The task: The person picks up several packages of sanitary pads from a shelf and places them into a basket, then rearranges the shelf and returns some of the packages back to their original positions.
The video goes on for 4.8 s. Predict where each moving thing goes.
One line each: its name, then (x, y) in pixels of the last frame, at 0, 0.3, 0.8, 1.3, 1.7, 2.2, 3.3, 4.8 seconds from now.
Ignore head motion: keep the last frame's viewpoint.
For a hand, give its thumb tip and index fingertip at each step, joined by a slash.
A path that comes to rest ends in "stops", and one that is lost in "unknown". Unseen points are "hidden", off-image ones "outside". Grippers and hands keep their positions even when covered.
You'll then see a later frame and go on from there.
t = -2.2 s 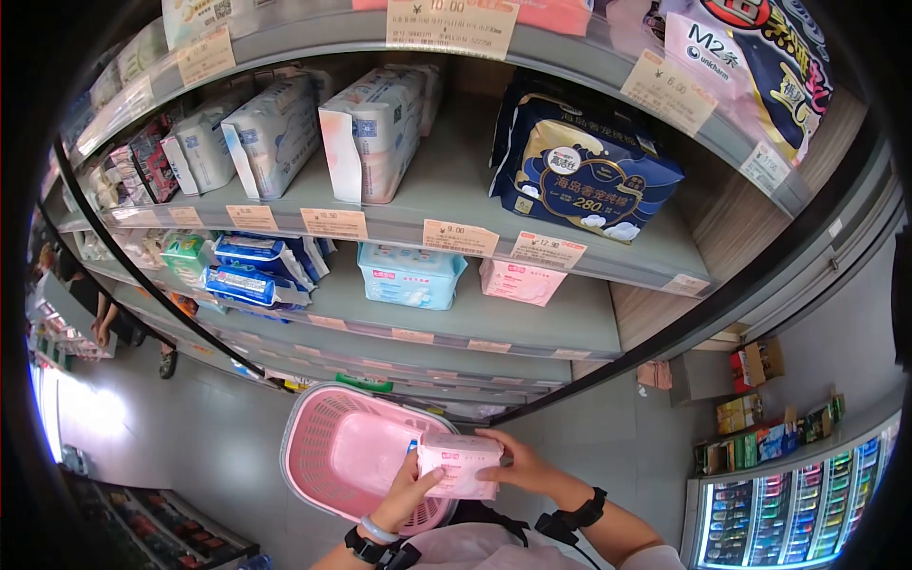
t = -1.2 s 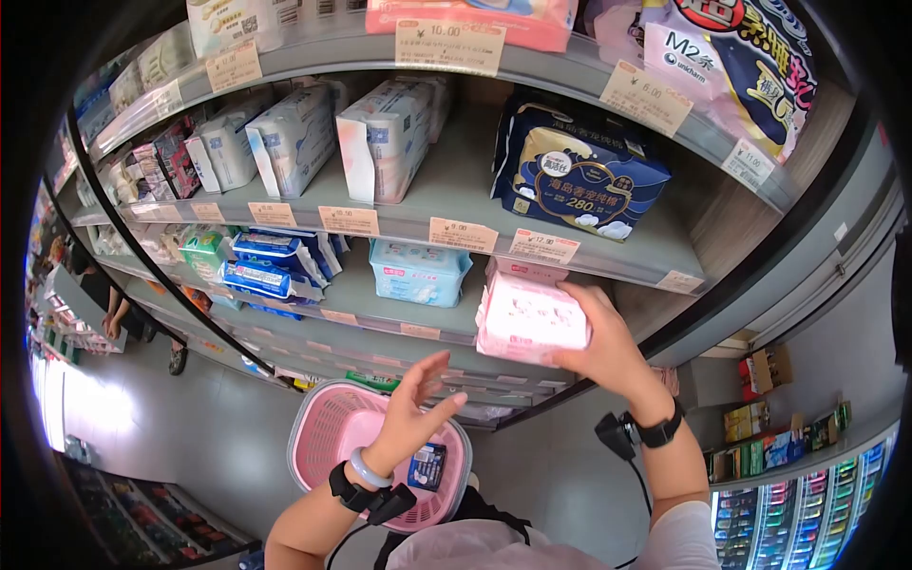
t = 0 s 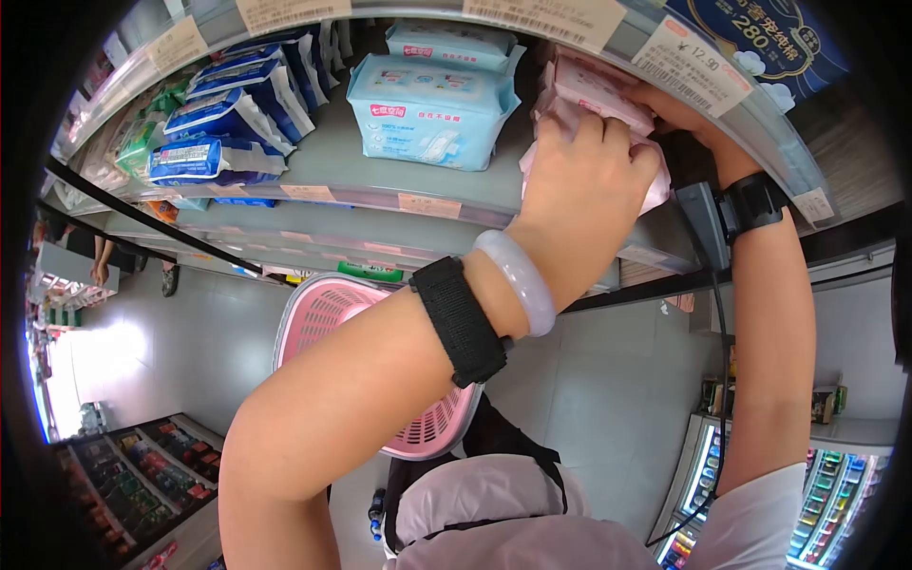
blue and black sanitary pad pack: (436, 405) (436, 405) (436, 405) (436, 405) (425, 374) (432, 357) (396, 363) (574, 377)
left hand: (606, 188)/(634, 160) (605, 187)/(637, 160) (611, 174)/(637, 151) (483, 336)/(496, 277) (336, 436)/(324, 417) (308, 459)/(299, 442) (341, 423)/(332, 395) (543, 400)/(529, 372)
right hand: (622, 81)/(614, 63) (634, 89)/(625, 71) (664, 150)/(652, 111) (696, 220)/(715, 159) (432, 377)/(436, 358) (433, 367)/(457, 360) (401, 377)/(412, 365) (578, 420)/(597, 378)

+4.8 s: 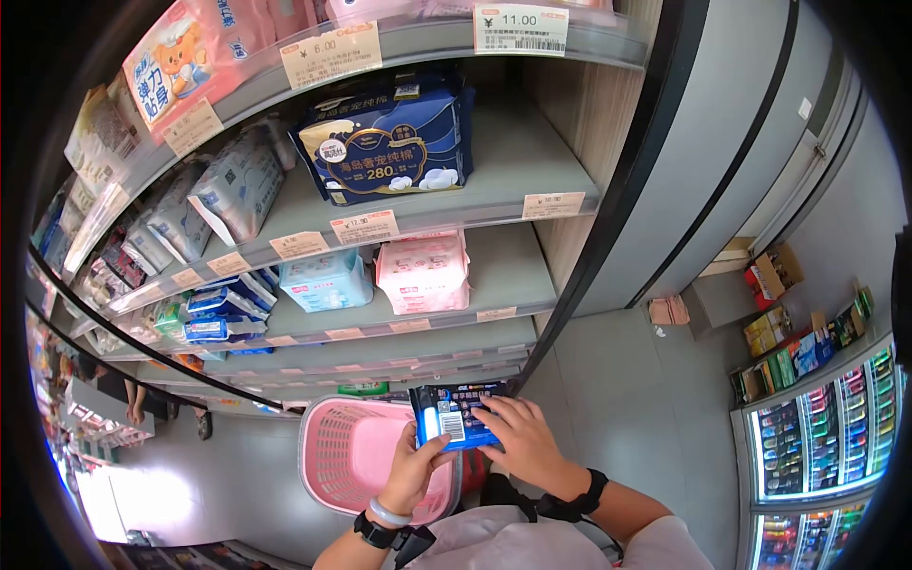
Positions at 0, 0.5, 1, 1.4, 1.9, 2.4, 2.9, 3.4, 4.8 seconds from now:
pink sanitary pad pack: (423, 275) (423, 275) (429, 274) (444, 271) (444, 272) (440, 272) (442, 272) (442, 273) (434, 277)
blue and black sanitary pad pack: (459, 415) (491, 389) (500, 286) (490, 239) (501, 259) (506, 256) (505, 253) (503, 253) (512, 257)
left hand: (442, 436)/(436, 421) (428, 416)/(424, 398) (422, 306)/(412, 261) (428, 304)/(447, 237) (421, 309)/(446, 235) stops
right hand: (485, 448)/(477, 411) (509, 414)/(506, 393) (536, 317)/(539, 285) (529, 256)/(523, 222) (516, 278)/(510, 247) (504, 281)/(494, 243) (508, 279)/(499, 243) (508, 283)/(509, 254) (506, 380)/(507, 364)

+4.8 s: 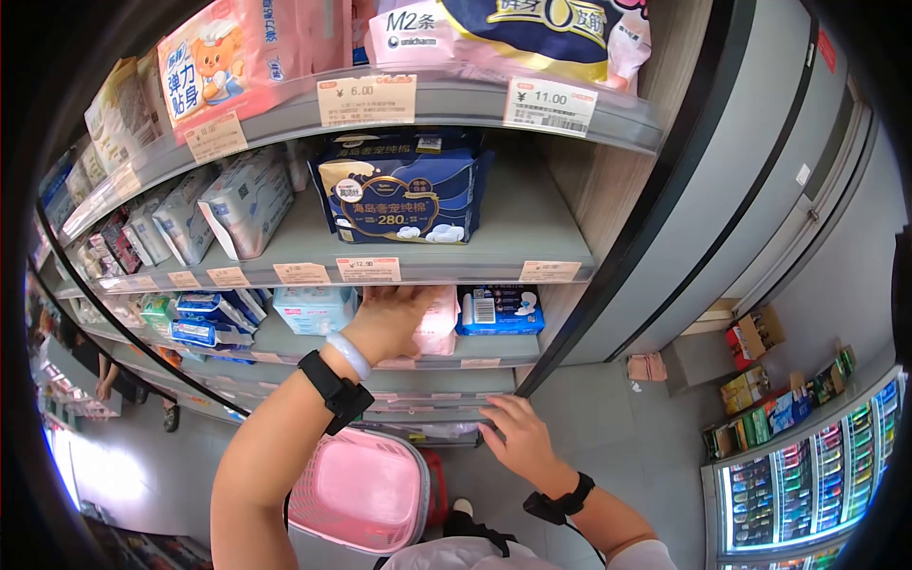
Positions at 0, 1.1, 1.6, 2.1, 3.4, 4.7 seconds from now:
blue and black sanitary pad pack: (500, 309) (500, 309) (500, 309) (500, 309) (493, 393) (487, 293)
pink plastic shopping basket: (356, 489) (348, 484) (353, 483) (356, 479) (334, 494) (349, 497)
left hand: (408, 352)/(441, 282) (283, 493)/(262, 470) (282, 492)/(278, 490) (284, 495)/(279, 486) (306, 488)/(294, 469) (430, 359)/(441, 284)
right hand: (483, 427)/(486, 412) (442, 507)/(451, 492) (413, 522)/(431, 510) (421, 506)/(439, 499) (495, 420)/(502, 388) (511, 314)/(514, 277)

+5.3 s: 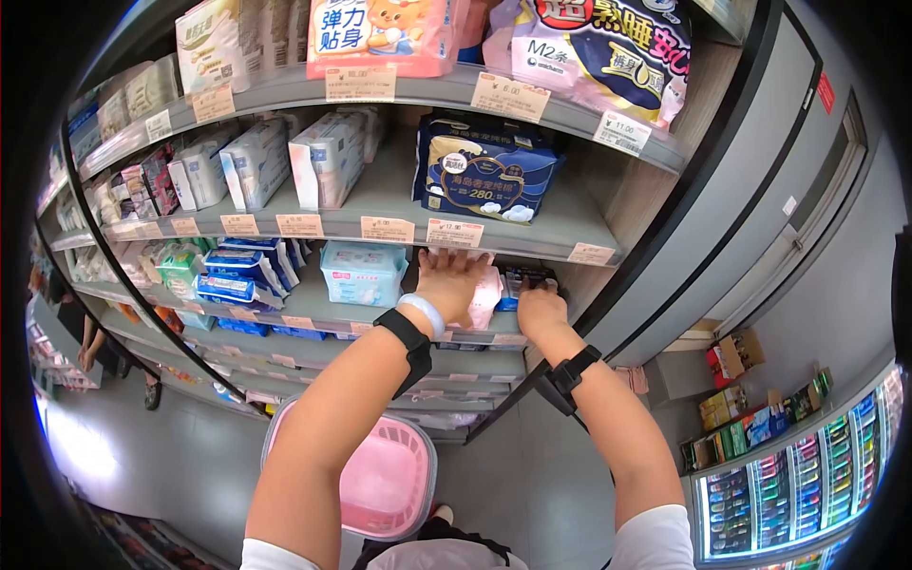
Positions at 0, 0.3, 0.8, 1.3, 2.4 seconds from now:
right hand: (527, 304)/(529, 282) (527, 304)/(529, 282) (504, 292)/(510, 268) (504, 284)/(513, 255) (532, 305)/(523, 277)

